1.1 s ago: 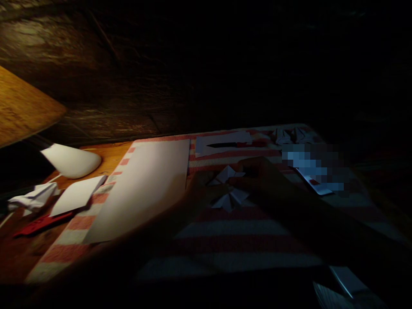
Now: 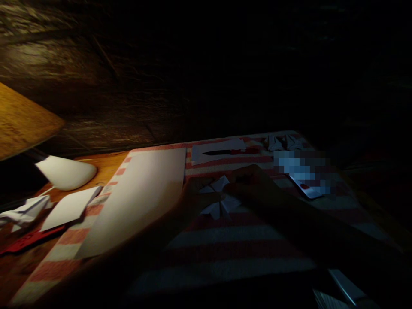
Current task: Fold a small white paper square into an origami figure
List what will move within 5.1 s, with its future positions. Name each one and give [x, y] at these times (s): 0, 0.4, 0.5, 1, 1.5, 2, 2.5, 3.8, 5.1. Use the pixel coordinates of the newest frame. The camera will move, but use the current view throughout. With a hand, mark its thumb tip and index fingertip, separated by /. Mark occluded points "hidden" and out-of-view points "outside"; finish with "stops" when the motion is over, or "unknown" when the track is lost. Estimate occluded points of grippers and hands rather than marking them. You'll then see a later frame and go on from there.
white folded origami paper: [221, 197] [220, 193] [221, 193] [220, 196] [220, 193] [218, 185] [220, 190] [227, 209] [230, 215]
left hand: [226, 197]/[225, 187] [226, 193]/[224, 181] [226, 192]/[224, 180] [224, 196]/[222, 188] [225, 191]/[224, 184] [226, 187]/[222, 179] [226, 191]/[222, 184] [233, 210]/[229, 204] [234, 207]/[229, 208]
right hand: [225, 191]/[235, 194] [223, 186]/[233, 188] [223, 185]/[233, 188] [223, 188]/[229, 190] [223, 182]/[230, 186] [227, 177]/[233, 182] [224, 179]/[232, 185] [229, 191]/[228, 193] [237, 196]/[230, 201]

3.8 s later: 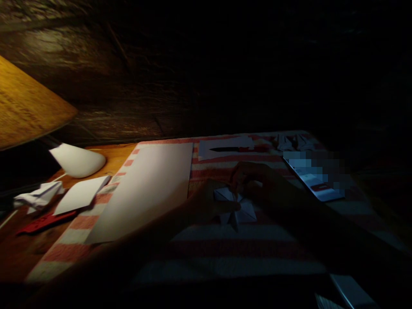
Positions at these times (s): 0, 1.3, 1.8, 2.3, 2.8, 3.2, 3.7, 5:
right hand: [237, 188]/[237, 190] [246, 193]/[239, 198] [240, 193]/[238, 193] [237, 191]/[236, 190] [236, 193]/[237, 188] [234, 192]/[234, 183] [232, 193]/[237, 191] [232, 190]/[237, 189]

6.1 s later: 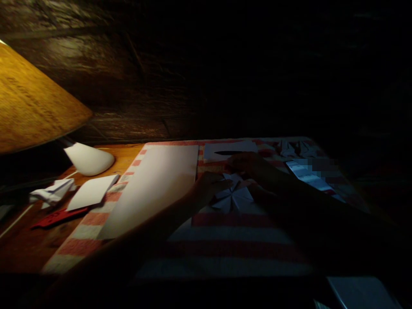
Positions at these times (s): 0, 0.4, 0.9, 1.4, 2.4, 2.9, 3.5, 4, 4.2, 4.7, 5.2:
white folded origami paper: [232, 193] [229, 188] [225, 199] [224, 190] [225, 181] [222, 183] [222, 175] [223, 175] [221, 174] [218, 174] [219, 176]
left hand: [236, 182]/[220, 191] [232, 177]/[218, 186] [235, 193]/[214, 195] [233, 187]/[226, 187] [230, 191]/[220, 188] [229, 189]/[220, 187] [226, 180]/[223, 176] [227, 178]/[224, 176] [225, 178]/[222, 175] [225, 178]/[219, 176] [226, 177]/[217, 177]
right hand: [225, 160]/[228, 168] [220, 171]/[223, 172] [222, 184]/[229, 184] [222, 175]/[231, 178] [222, 177]/[238, 177] unknown

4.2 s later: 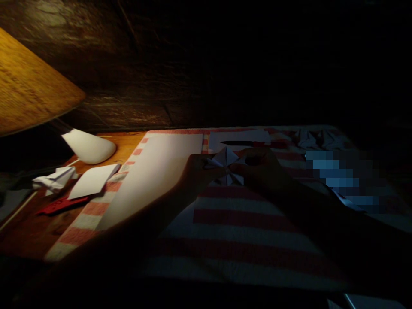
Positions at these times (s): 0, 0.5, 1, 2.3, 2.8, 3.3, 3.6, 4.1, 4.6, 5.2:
white folded origami paper: [227, 167] [224, 167] [224, 169] [224, 168] [227, 173] [225, 159] [228, 162] [225, 161] [229, 151] [227, 168]
left hand: [232, 172]/[229, 168] [232, 171]/[224, 168] [233, 170]/[222, 170] [232, 172]/[225, 170] [235, 177]/[227, 173] [229, 162]/[225, 160] [230, 163]/[227, 160] [227, 161]/[221, 165] [211, 152]/[210, 144] [229, 167]/[225, 157]

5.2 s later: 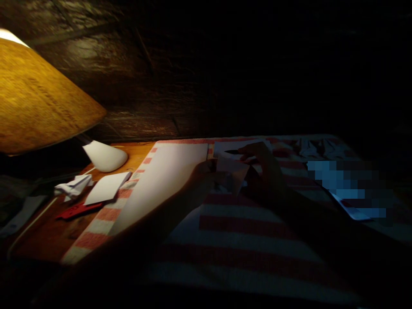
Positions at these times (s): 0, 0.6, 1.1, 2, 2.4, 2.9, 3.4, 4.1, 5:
white folded origami paper: [230, 176] [222, 166] [222, 161] [225, 162] [226, 159] [239, 156] [247, 202] hidden [247, 209]
left hand: [233, 175]/[228, 166] [225, 165]/[222, 159] [229, 168]/[226, 158] [223, 166]/[223, 160] [218, 162]/[214, 158] [217, 155]/[229, 154] [235, 187]/[249, 170] [246, 270]/[260, 216] [250, 236]/[252, 236]
right hand: [242, 168]/[238, 155] [235, 183]/[227, 173] [235, 174]/[230, 169] [239, 166]/[234, 169] [239, 167]/[237, 166] [249, 149]/[251, 151] [268, 208]/[264, 213] [266, 230]/[257, 231] [265, 228]/[252, 228]

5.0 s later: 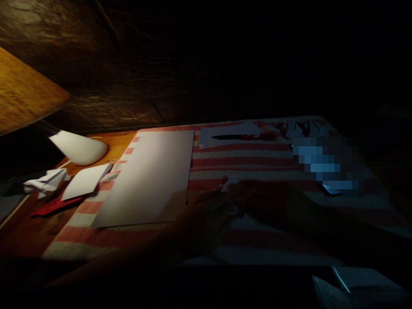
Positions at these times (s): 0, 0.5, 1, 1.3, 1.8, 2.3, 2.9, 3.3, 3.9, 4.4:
left hand: [234, 217]/[237, 217] [231, 210]/[240, 209] [230, 206]/[234, 209] [228, 209]/[228, 212] [226, 210]/[228, 214] [229, 210]/[229, 216] [226, 213]/[229, 218] [227, 212]/[230, 215] [227, 212]/[242, 208] [221, 213]/[237, 212]
right hand: [249, 208]/[237, 209] [249, 203]/[241, 202] [248, 200]/[241, 198] [250, 203]/[245, 200] [247, 208]/[244, 204] [248, 210]/[245, 208] [246, 209]/[247, 207] [246, 205]/[250, 206] [243, 205]/[247, 204] [244, 204]/[247, 204]

